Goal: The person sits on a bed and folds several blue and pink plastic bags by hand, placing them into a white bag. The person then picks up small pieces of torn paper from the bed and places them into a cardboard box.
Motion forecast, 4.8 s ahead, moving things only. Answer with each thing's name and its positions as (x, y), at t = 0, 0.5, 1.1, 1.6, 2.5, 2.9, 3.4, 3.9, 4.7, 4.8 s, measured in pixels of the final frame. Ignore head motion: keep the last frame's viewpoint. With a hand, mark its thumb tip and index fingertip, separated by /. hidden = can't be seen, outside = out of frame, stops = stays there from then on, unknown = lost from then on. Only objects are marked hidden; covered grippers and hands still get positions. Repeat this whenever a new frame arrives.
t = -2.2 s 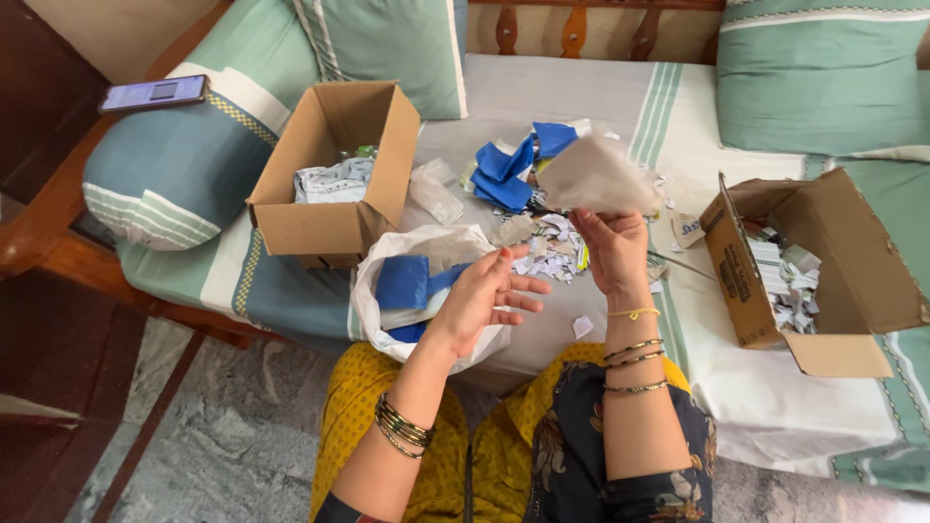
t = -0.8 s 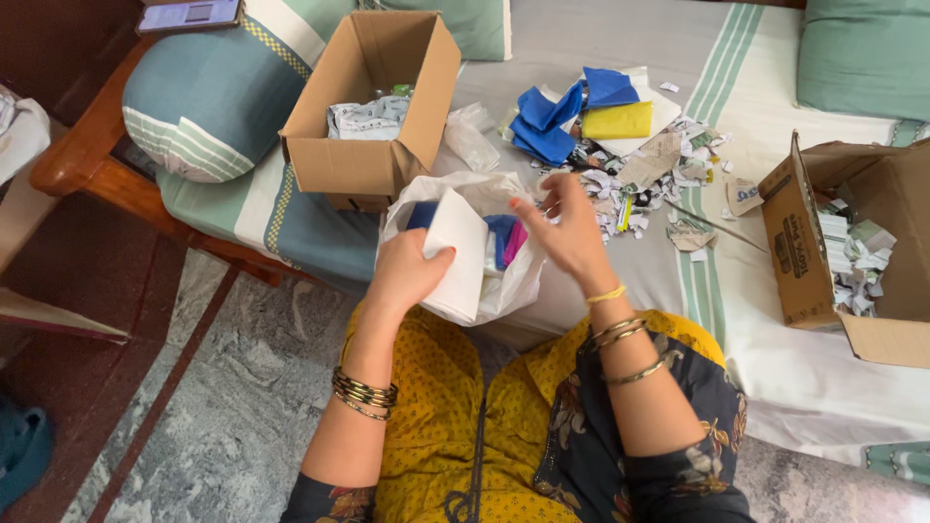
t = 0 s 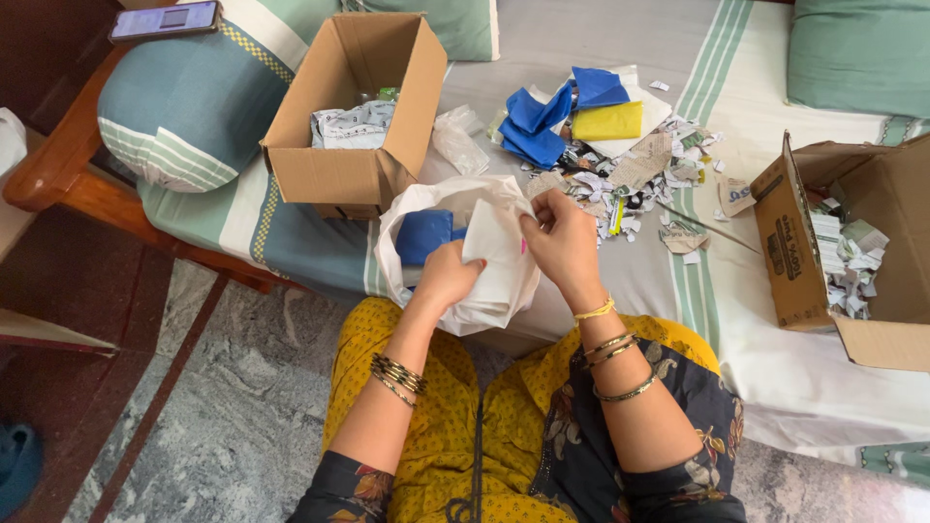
small crumpled blue plastic bag: (539, 109) (539, 109) (539, 109) (539, 109) (544, 107) (568, 94) (541, 187) (513, 222) (505, 216) (507, 208)
left hand: (484, 259)/(476, 251) (505, 256)/(469, 215) (529, 294)/(527, 242) (516, 275)/(515, 240) (588, 167)/(579, 136) (583, 134)/(564, 100) (515, 207)/(511, 163) (499, 229)/(491, 204) (482, 209)/(468, 194) (481, 209)/(462, 188)
right hand: (522, 218)/(534, 213) (521, 218)/(530, 214) (521, 216)/(529, 209) (544, 203)/(546, 183) (626, 173)/(628, 168) (629, 172)/(631, 167) (583, 183)/(585, 151) (536, 224)/(532, 184) (536, 214)/(541, 186) (541, 206)/(554, 181)

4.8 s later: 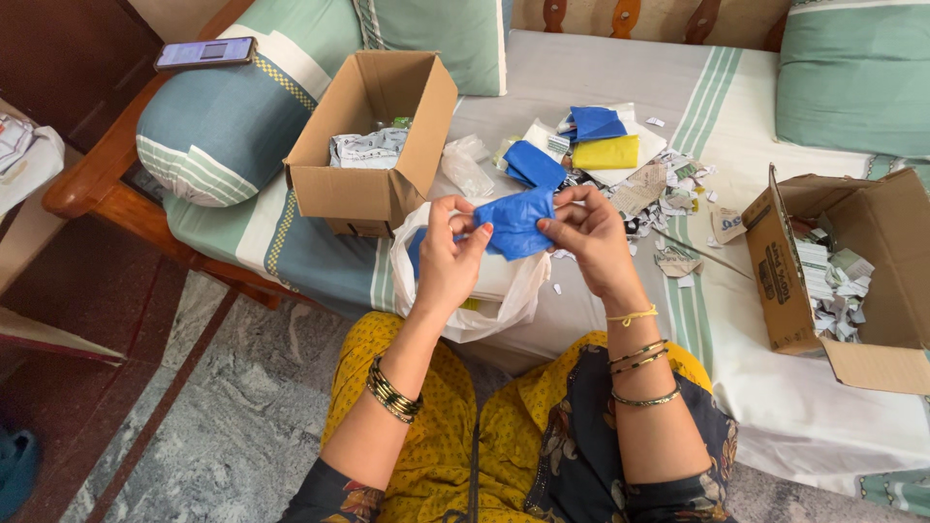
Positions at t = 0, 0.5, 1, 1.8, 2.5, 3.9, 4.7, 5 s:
small crumpled blue plastic bag: (514, 224) (483, 212) (450, 253) (444, 249) (439, 241) (438, 261) (442, 252) (442, 252)
left hand: (490, 226)/(473, 207) (472, 238)/(475, 214) (419, 271)/(420, 230) (422, 270)/(422, 229) (455, 269)/(437, 228) (490, 284)/(469, 251) (544, 204)/(545, 199) (534, 193)/(535, 186)
right hand: (546, 226)/(558, 203) (520, 234)/(524, 212) (484, 253)/(479, 242) (437, 281)/(432, 258) (483, 252)/(464, 231) (556, 235)/(597, 209) (618, 218)/(641, 206) (616, 213)/(638, 202)

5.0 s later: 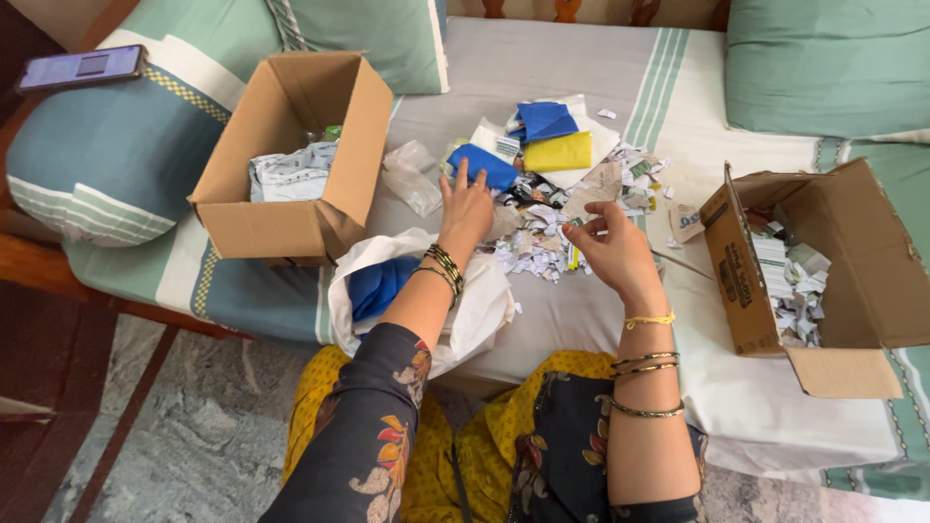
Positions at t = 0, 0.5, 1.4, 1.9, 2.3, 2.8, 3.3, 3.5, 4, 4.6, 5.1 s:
larger folded blue plastic bag: (484, 166) (549, 184) (553, 198) (523, 189) (509, 189) (489, 207) (513, 207) (511, 212) (506, 213) (517, 217) (508, 224)
left hand: (486, 198)/(487, 189) (519, 204)/(526, 184) (543, 234)/(537, 190) (489, 242)/(471, 187) (472, 246)/(457, 204) (487, 221)/(474, 206) (483, 231)/(487, 206) (485, 232)/(487, 203) (467, 234)/(464, 205) (471, 241)/(474, 217) (468, 242)/(470, 216)
right hand: (567, 227)/(590, 210) (563, 214)/(595, 190) (620, 186)/(544, 193) (544, 209)/(545, 190) (544, 209)/(555, 204) (499, 260)/(511, 219) (572, 201)/(573, 202) (567, 208)/(574, 205) (563, 211)/(555, 213) (579, 202)/(547, 203) (556, 222)/(560, 219)

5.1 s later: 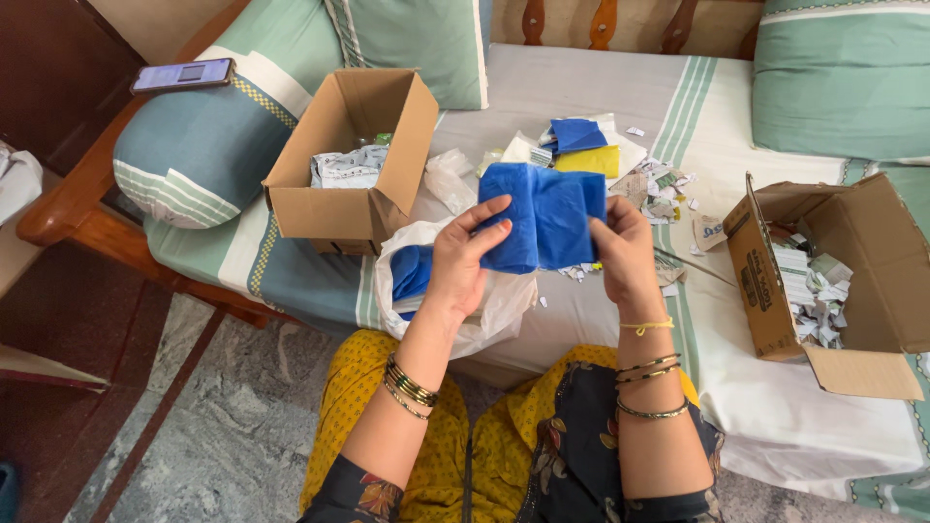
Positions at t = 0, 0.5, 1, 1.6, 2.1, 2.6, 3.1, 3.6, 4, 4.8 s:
larger folded blue plastic bag: (541, 216) (522, 228) (555, 229) (551, 232) (546, 231) (533, 210) (517, 223) (482, 212) (486, 236) (462, 277)
left hand: (505, 228)/(508, 205) (510, 231)/(510, 210) (525, 245)/(530, 224) (521, 236)/(531, 232) (525, 229)/(520, 237) (506, 216)/(488, 214) (494, 216)/(502, 207) (474, 216)/(472, 193) (473, 246)/(470, 231) (461, 281)/(466, 267)
right hand: (584, 218)/(588, 216) (545, 231)/(560, 215) (588, 205)/(570, 195) (599, 200)/(575, 200) (585, 209)/(591, 210) (542, 227)/(554, 195) (553, 244)/(540, 219) (531, 253)/(515, 210) (514, 231)/(533, 221) (522, 268)/(533, 246)

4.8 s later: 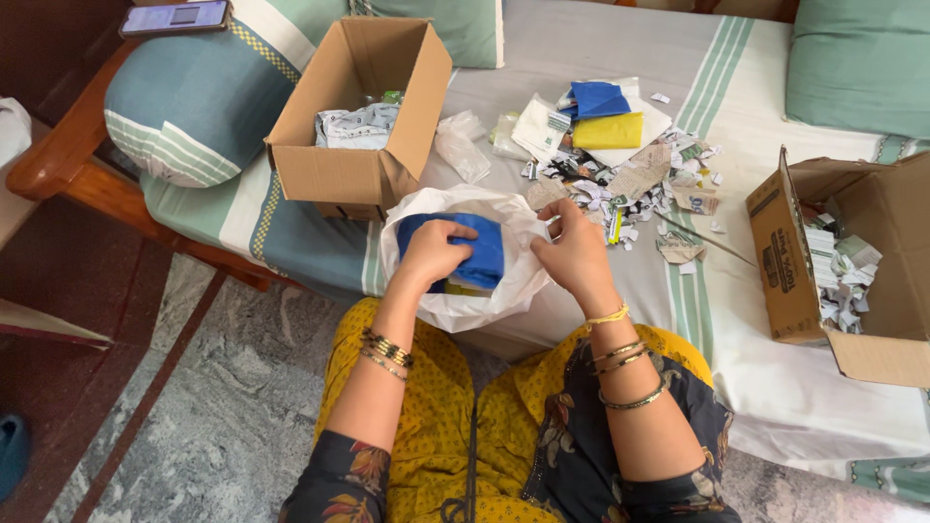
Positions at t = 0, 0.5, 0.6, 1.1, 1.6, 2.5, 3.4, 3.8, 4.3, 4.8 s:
larger folded blue plastic bag: (472, 250) (495, 251) (495, 251) (474, 211) stops
large white carrier bag: (465, 259) (465, 256) (464, 259) (466, 259) (424, 235) (422, 251) stops
tiny white paper scrap: hidden hidden hidden (549, 275) (549, 275) (549, 275) (549, 275) (549, 275) (625, 236) (631, 237)
small square white paper scrap: (687, 267) (687, 267) (687, 267) (687, 267) (687, 267) (687, 267) (687, 267) (687, 267) (687, 267) (698, 249)
left hand: (470, 253)/(475, 238) (494, 275)/(501, 256) (497, 271)/(504, 254) (413, 234)/(376, 205) (359, 236)/(351, 225) (416, 250)/(414, 231) (565, 399)/(579, 359) (616, 403)/(612, 367) (616, 257)/(609, 258) (610, 261)/(609, 257)
right hand: (535, 240)/(547, 217) (536, 239)/(547, 215) (536, 238)/(547, 216) (508, 288)/(561, 238) (481, 258)/(493, 231) (745, 376)/(753, 360) (667, 290)/(667, 285) (707, 278)/(707, 273) (688, 287)/(704, 272) (685, 273)/(702, 270)

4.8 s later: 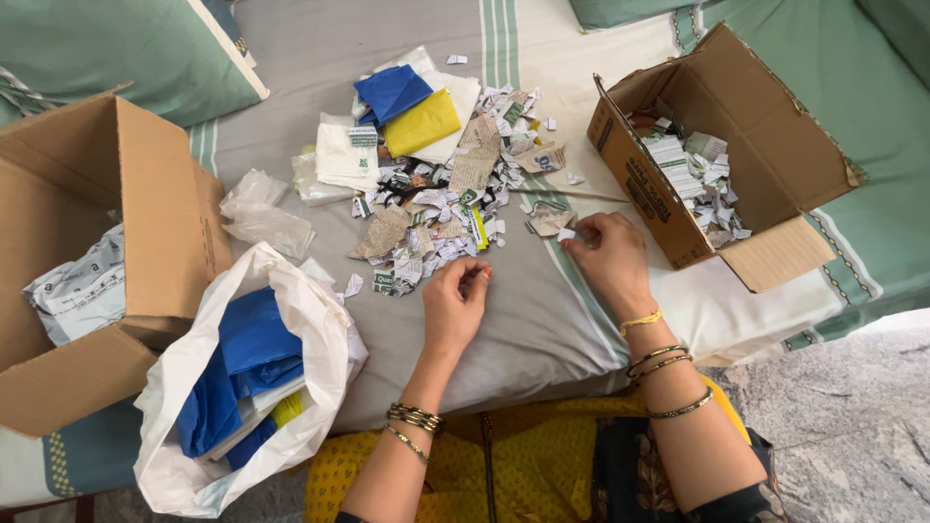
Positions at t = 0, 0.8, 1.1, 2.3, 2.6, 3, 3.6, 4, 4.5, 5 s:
printed cardboard box of paper scraps: (718, 157) (718, 157) (718, 157) (690, 168) (680, 169) stops
torn beige newspaper piece: (549, 219) (549, 219) (549, 219) (549, 219) (549, 219) (549, 229) (491, 246) (505, 236) (658, 168) (637, 188)
tiny white paper scrap: (484, 270) (439, 311) hidden hidden hidden hidden hidden hidden hidden hidden
left hand: (487, 271)/(483, 268) (440, 315)/(442, 297) (446, 309)/(443, 303) (492, 274)/(490, 270) (488, 273)/(486, 269) (436, 264)/(433, 255) (474, 264)/(468, 247) (459, 261)/(463, 258) (409, 257)/(405, 256) (441, 283)/(431, 265)
right hand: (569, 243)/(583, 232) (504, 263)/(499, 255) (473, 285)/(472, 273) (629, 187)/(632, 181) (554, 233)/(549, 227) (562, 242)/(556, 229) (510, 256)/(509, 243) (515, 239)/(517, 231) (667, 189)/(662, 171) (464, 290)/(458, 275)

